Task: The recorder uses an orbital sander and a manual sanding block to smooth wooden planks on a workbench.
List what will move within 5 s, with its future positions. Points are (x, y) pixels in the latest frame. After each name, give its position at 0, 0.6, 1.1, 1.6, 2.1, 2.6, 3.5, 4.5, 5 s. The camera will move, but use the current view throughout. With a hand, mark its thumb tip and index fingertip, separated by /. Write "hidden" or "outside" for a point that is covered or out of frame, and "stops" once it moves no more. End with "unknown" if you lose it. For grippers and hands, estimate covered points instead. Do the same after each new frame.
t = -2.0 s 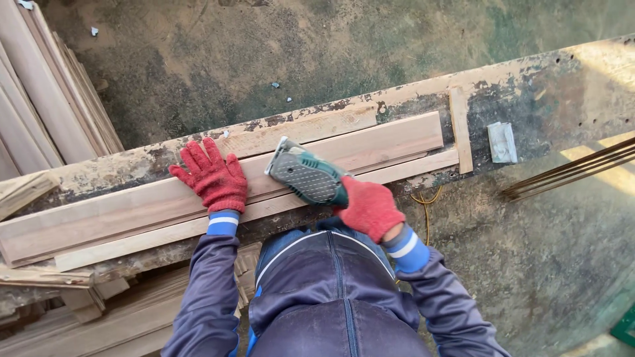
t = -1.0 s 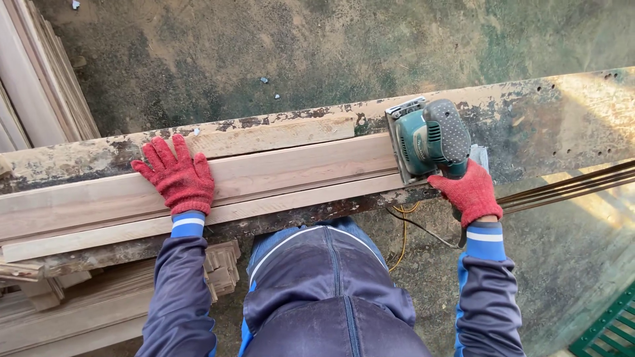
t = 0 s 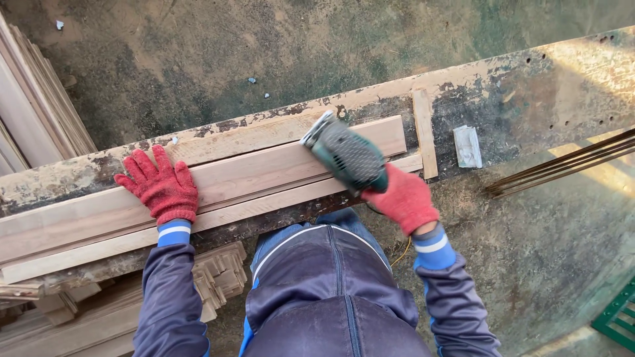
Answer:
teal orbital sander: (345, 154) (419, 134) (330, 164) (219, 183) (172, 203) (287, 169) (375, 145) (188, 213) (299, 192)
left hand: (184, 163)/(157, 148) (185, 165)/(158, 150) (183, 167)/(154, 149) (114, 182)/(75, 175) (99, 186)/(73, 178) (97, 190)/(68, 179) (97, 197)/(69, 188) (100, 192)/(76, 183) (101, 193)/(79, 183)
right hand: (357, 191)/(377, 178) (416, 176)/(439, 172) (341, 201)/(365, 186) (244, 218)/(259, 194) (212, 227)/(215, 201) (307, 210)/(324, 186) (393, 187)/(411, 170) (226, 233)/(229, 210) (319, 227)/(338, 209)

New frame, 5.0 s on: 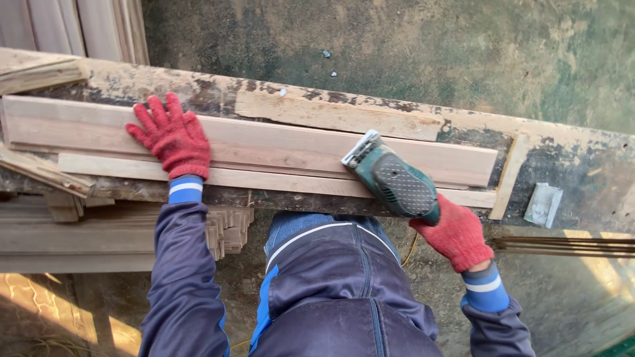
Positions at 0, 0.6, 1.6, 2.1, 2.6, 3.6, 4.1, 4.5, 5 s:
teal orbital sander: (394, 179) (512, 178) (264, 136) (291, 154) (431, 173) (447, 163) (527, 151) (470, 174) (519, 162)
left hand: (193, 114)/(172, 95) (185, 117)/(159, 96) (174, 114)/(139, 96) (193, 115)/(151, 96) (189, 117)/(148, 98) (341, 117)/(322, 91) stops
right hand: (409, 220)/(428, 209) (511, 224)/(528, 221) (293, 176)/(308, 155) (316, 197)/(331, 177) (434, 215)/(457, 212) (459, 201)/(472, 191) (518, 191)/(539, 190) (476, 215)/(500, 212) (504, 203)/(526, 208)

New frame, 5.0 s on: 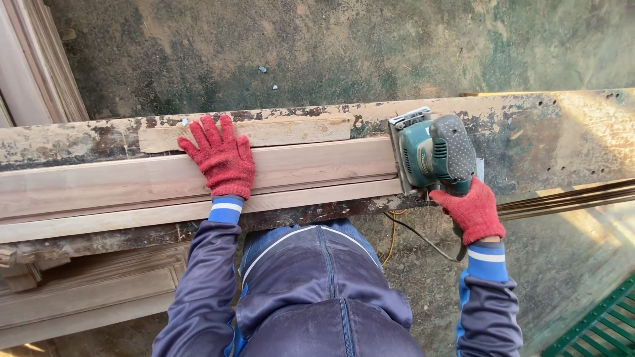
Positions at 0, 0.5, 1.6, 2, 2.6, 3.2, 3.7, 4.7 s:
teal orbital sander: (434, 153) (360, 169) (168, 178) (284, 178) (393, 162) (466, 141) (563, 150) (556, 155)
left hand: (246, 137)/(224, 117) (216, 150)/(190, 129) (94, 199)/(69, 194) (114, 193)/(57, 194) (284, 145)/(243, 128) (282, 150)/(244, 134) stops
right hand: (426, 195)/(450, 196) (359, 213)/(386, 201) (206, 211)/(206, 195) (308, 225)/(316, 198) (417, 208)/(435, 194) (484, 186)/(507, 181) (576, 187)/(583, 188) (568, 181)/(574, 179)

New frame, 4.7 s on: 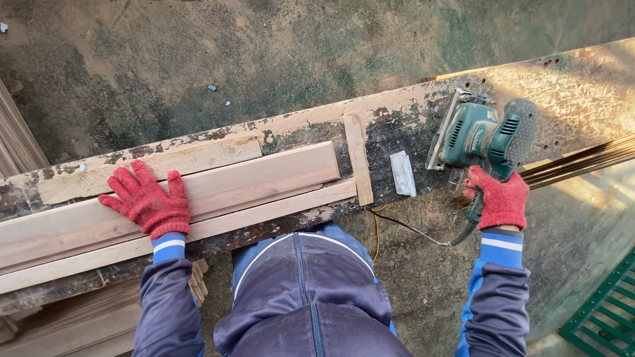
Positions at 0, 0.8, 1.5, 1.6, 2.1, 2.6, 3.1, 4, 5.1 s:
teal orbital sander: (481, 139) (465, 123) stops
grey-blue sanding block: (403, 174) (403, 174) (274, 178) (258, 168) (262, 153) (210, 176) (260, 151) (220, 158) (170, 201)
left hand: (175, 172)/(137, 162) (171, 174)/(129, 164) (75, 190)/(28, 175) (65, 200)/(22, 180) (64, 192)/(30, 171) (63, 191)/(30, 171) (62, 192)/(28, 173) stops
right hand: (477, 169)/(485, 165) (458, 161)/(491, 147) (277, 181)/(283, 151) (268, 171)/(263, 145) (251, 163)/(264, 150) (205, 193)/(204, 171) (236, 177)/(255, 153) (192, 183)/(209, 156) (185, 217)/(173, 190)

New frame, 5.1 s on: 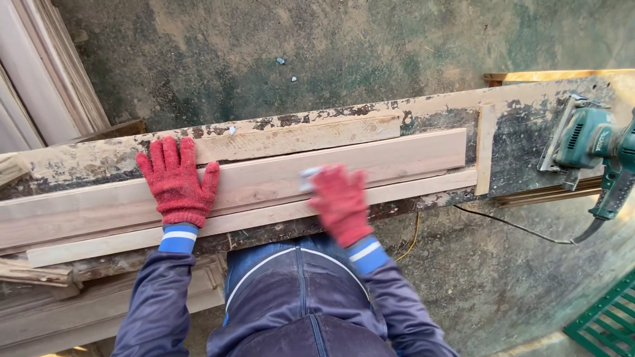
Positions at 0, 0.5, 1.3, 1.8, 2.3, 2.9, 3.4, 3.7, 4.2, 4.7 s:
grey-blue sanding block: (314, 179) (393, 152) (366, 151) (380, 141) (417, 157) (462, 132) (440, 134) (331, 169) (264, 185) (273, 183)
left hand: (218, 161)/(188, 136) (217, 161)/(188, 136) (220, 160)/(190, 136) (217, 161)/(187, 136) (215, 161)/(186, 137) (215, 160)/(185, 135) (215, 161)/(184, 137) (218, 162)/(189, 136) (224, 167)/(193, 140) (18, 184)/outside
right hand: (328, 197)/(325, 170) (406, 165)/(397, 148) (347, 176)/(359, 154) (362, 165)/(371, 144) (394, 175)/(407, 155) (447, 142)/(468, 128) (414, 149)/(425, 133) (339, 198)/(335, 169) (255, 220)/(259, 188) (249, 201)/(260, 184)

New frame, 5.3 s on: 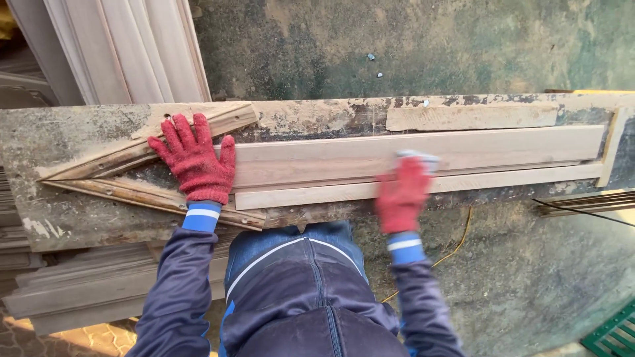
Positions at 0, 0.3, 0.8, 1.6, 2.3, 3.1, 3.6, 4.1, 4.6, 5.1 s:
grey-blue sanding block: (418, 160) (459, 160) (407, 138) (480, 143) (257, 154) (190, 169) (188, 178) (191, 177) (304, 171) (237, 166)
left hand: (233, 135)/(199, 113) (232, 134)/(198, 112) (229, 134)/(195, 113) (206, 147)/(166, 134) (185, 177)/(170, 174) (188, 193)/(186, 187) (193, 189)/(195, 190) (190, 190)/(191, 188) (190, 188)/(189, 187) (189, 187)/(187, 183)
right hand: (384, 172)/(403, 155) (427, 168)/(439, 157) (386, 165)/(391, 143) (453, 160)/(462, 144) (273, 200)/(257, 170) (223, 208)/(195, 186) (211, 226)/(199, 194) (213, 224)/(199, 194) (307, 216)/(301, 187) (248, 214)/(236, 186)

